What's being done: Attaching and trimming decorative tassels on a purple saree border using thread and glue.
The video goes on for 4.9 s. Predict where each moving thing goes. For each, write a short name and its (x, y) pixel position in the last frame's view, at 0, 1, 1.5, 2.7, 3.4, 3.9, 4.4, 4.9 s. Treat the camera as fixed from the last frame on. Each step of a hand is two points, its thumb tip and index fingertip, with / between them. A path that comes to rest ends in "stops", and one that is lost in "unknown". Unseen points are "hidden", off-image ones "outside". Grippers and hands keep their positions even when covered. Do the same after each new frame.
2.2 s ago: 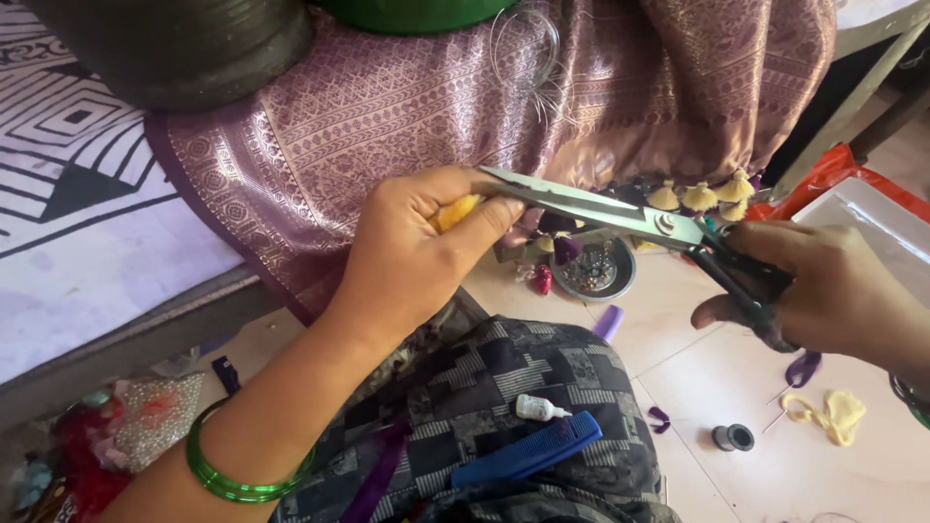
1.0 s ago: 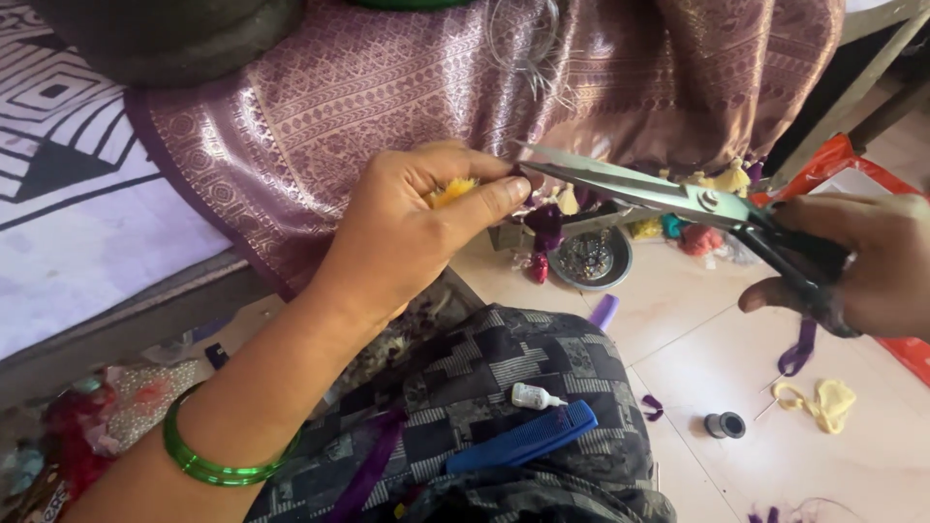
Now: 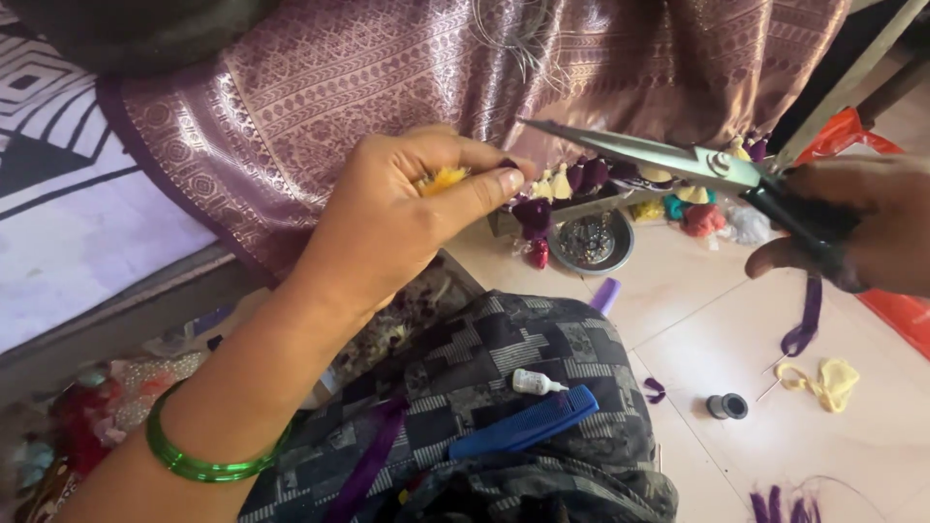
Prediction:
black-handled scissors: (719, 166) (690, 183) (666, 166) (745, 156) (658, 180) (666, 179) (762, 148) (647, 371)
purple saree with tassels: (458, 87) (473, 63) (465, 66) (485, 67) (468, 76) (477, 80) (484, 63) (479, 88)
left hand: (510, 184)/(523, 169) (484, 165)/(498, 157) (488, 166)/(501, 155) (480, 174)/(495, 149) (481, 183)/(500, 169) (491, 194)/(506, 184) (420, 179)/(470, 112) (464, 256)/(487, 208)
right hand: (752, 278)/(774, 220) (729, 293)/(754, 220) (700, 273)/(719, 222) (754, 282)/(781, 229) (697, 270)/(708, 218) (714, 274)/(712, 203) (789, 268)/(802, 233) (700, 429)/(687, 383)

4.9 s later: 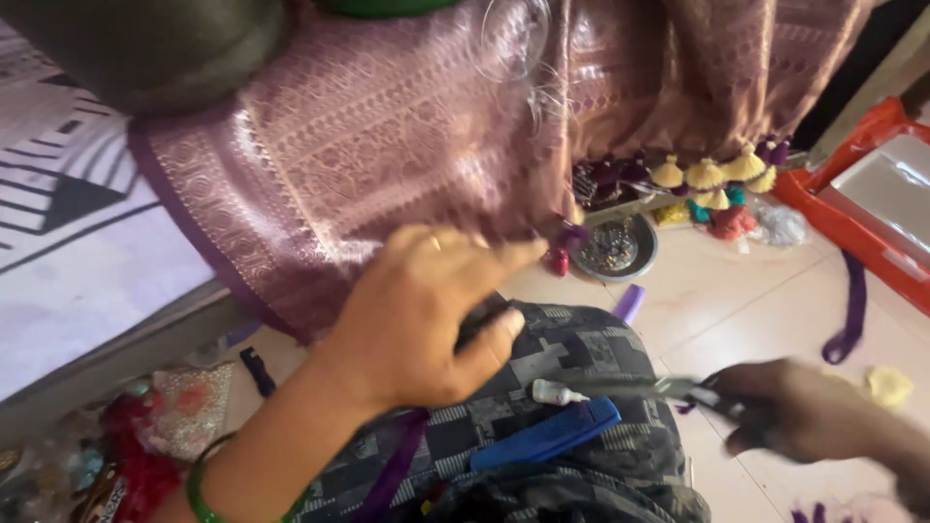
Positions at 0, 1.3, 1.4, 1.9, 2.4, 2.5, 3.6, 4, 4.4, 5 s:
black-handled scissors: (668, 388) (585, 456) stops
purple saree with tassels: (472, 123) (429, 166) (403, 171) (312, 264) (312, 264) (312, 264) (312, 264) (312, 264) (312, 264) (406, 202)
purple silk thread bundle: (397, 465) (397, 465) (397, 465) (397, 465) (397, 465) (397, 465) hidden hidden (588, 328) (486, 336)
left hand: (471, 276)/(494, 228) (332, 322)/(339, 319) (336, 323)/(359, 322) (210, 453)/(230, 428) (314, 495)/(307, 503) outside (296, 518)/(286, 512) (448, 427)/(449, 425) (511, 410)/(513, 410) (450, 304)/(461, 289)
right hand: (728, 450)/(714, 401) (666, 205)/(669, 201) (608, 234)/(623, 206) (491, 388)/(480, 366) (477, 386)/(470, 362) (487, 366)/(484, 344) (411, 421)/(402, 394) (457, 426)/(443, 419) (681, 202)/(639, 198) (487, 292)/(491, 299)

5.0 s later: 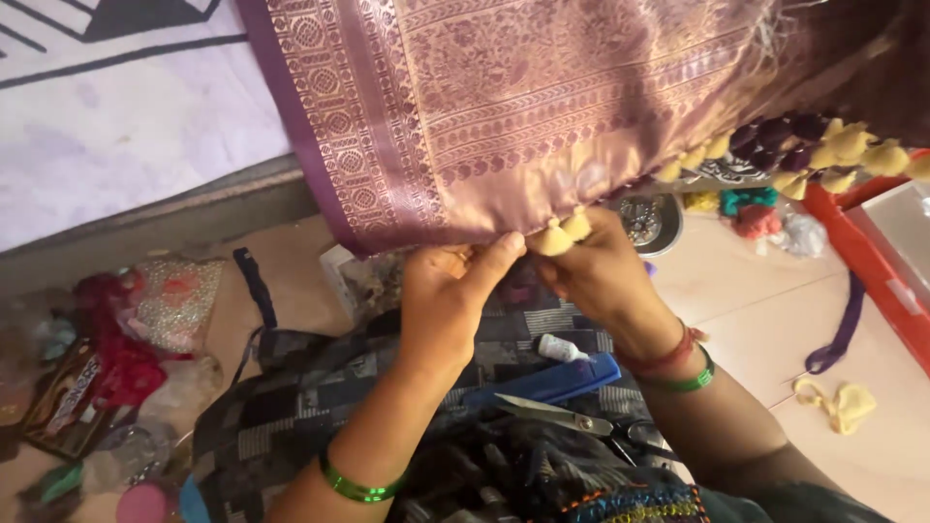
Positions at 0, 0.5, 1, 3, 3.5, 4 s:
purple saree with tassels: (552, 102) (530, 117) (534, 115) (546, 76) (537, 82) (535, 66)
purple silk thread bundle: (520, 283) hidden hidden (493, 268) (622, 100) (678, 275)
left hand: (512, 240)/(521, 227) (510, 258)/(519, 241) (479, 257)/(481, 239) (479, 227)/(508, 216) (484, 220)/(511, 227) (494, 248)/(490, 231)
right hand: (535, 238)/(537, 246) (539, 254)/(535, 255) (497, 258)/(489, 257) (563, 176)/(559, 179) unknown

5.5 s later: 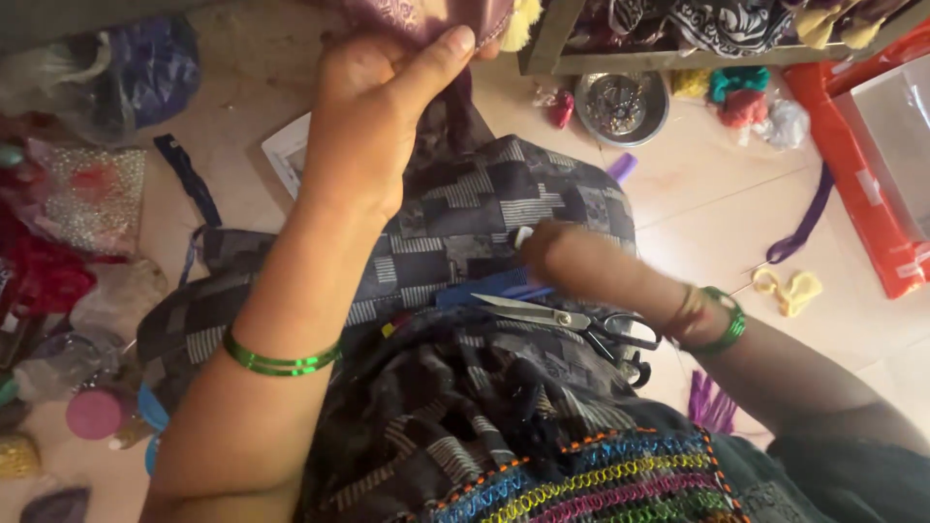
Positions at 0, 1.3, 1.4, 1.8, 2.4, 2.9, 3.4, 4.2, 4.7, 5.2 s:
purple saree with tassels: (436, 17) outside outside outside outside outside outside outside outside outside
purple silk thread bundle: (459, 105) (439, 182) (445, 174) (452, 117) (481, 179) (480, 123) (480, 171) (472, 185) (467, 194) (482, 156)
blue comb: (491, 288) (594, 80) (587, 81) (474, 308) (457, 278) stops
thin gold thread strand: hidden hidden hidden hidden hidden hidden hidden outside (667, 48) (576, 168)
left hand: (461, 37)/(481, 33) (460, 61)/(470, 82) (458, 63)/(460, 82) (449, 91)/(466, 100) (480, 122)/(442, 93) (482, 134)/(476, 127) (483, 127)/(499, 138) (463, 127)/(473, 127) (480, 129)/(487, 126) (450, 93)/(472, 100)
right hand: (538, 268)/(526, 265) (592, 99)/(609, 89) (604, 87)/(604, 40) (521, 278)/(482, 261) (496, 111)/(483, 133) (505, 104)/(479, 117) (492, 152)/(476, 183) outside (696, 122)/(678, 111) (897, 197)/(895, 174)

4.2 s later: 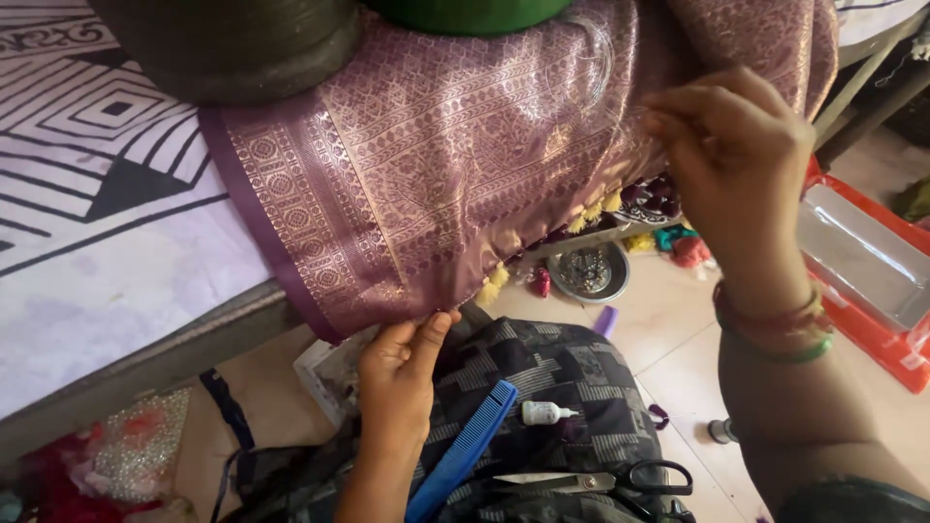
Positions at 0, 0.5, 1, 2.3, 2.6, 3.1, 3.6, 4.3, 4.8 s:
purple saree with tassels: (487, 160) (502, 152) (486, 174) (489, 180) (499, 162) (469, 164) (487, 168) (486, 165) (501, 168)
purple silk thread bundle: (458, 362) (455, 369) (460, 339) (448, 343) (431, 368) (443, 366) (455, 365) (448, 356) (443, 349)
thin gold thread strand: (639, 113) (553, 265) (525, 341) (468, 303) (407, 311) (398, 303) (444, 295) (385, 312) (461, 316)
left hand: (443, 320)/(451, 317) (455, 319)/(461, 314) (428, 301)/(445, 301) (451, 314)/(457, 324) (434, 315)/(440, 308) (414, 316)/(403, 301) (434, 314)/(437, 304) (419, 313)/(417, 314) (442, 318)/(440, 306)
right hand: (657, 111)/(660, 96) (589, 302)/(570, 302) (734, 328)/(715, 319) (486, 310)/(491, 306) (430, 311)/(399, 309) (422, 278)/(404, 277) (455, 296)/(452, 290) (412, 293)/(399, 294) (508, 325)/(493, 325)

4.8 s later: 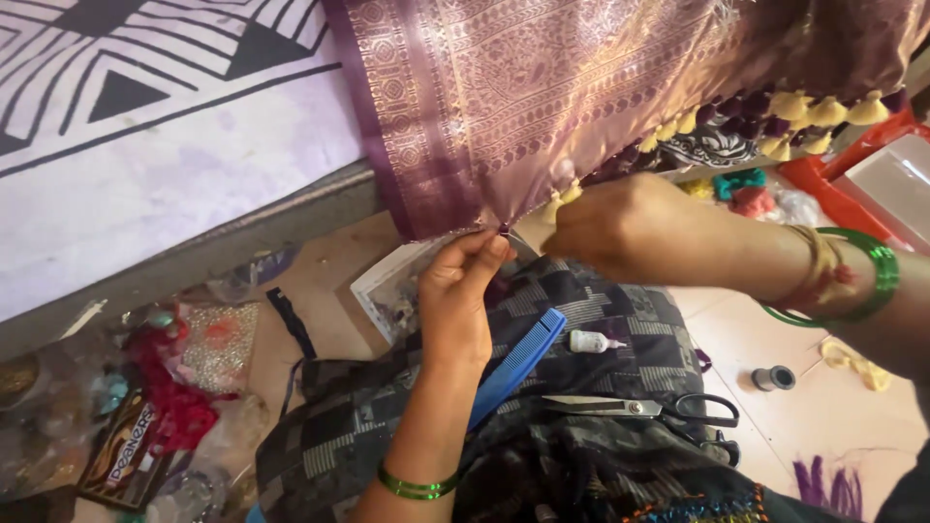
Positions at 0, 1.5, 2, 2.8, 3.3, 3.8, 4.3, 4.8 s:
purple saree with tassels: (581, 87) (558, 87) (549, 97) (541, 100) (556, 86) (538, 79) (554, 83) (535, 81)
purple silk thread bundle: (498, 279) (494, 271) (490, 244) (500, 263) (510, 226) (504, 241) (499, 257) (502, 249)
thin gold thread strand: (523, 244) (484, 231) (499, 244) (488, 238) (507, 238) (503, 231) (501, 237) (522, 235)
left hand: (500, 247)/(498, 236) (468, 241)/(452, 234) (499, 252)/(496, 244) (489, 248)/(485, 252) (517, 257)/(510, 250) (480, 250)/(500, 206) (474, 238)/(467, 243) (501, 242)/(513, 232)
right hand: (575, 255)/(560, 252) (506, 232)/(509, 235) (521, 254)/(517, 244) (510, 237)/(502, 223) (521, 201)/(520, 192) (524, 243)/(521, 229) (555, 247)/(515, 238) (547, 234)/(538, 224)

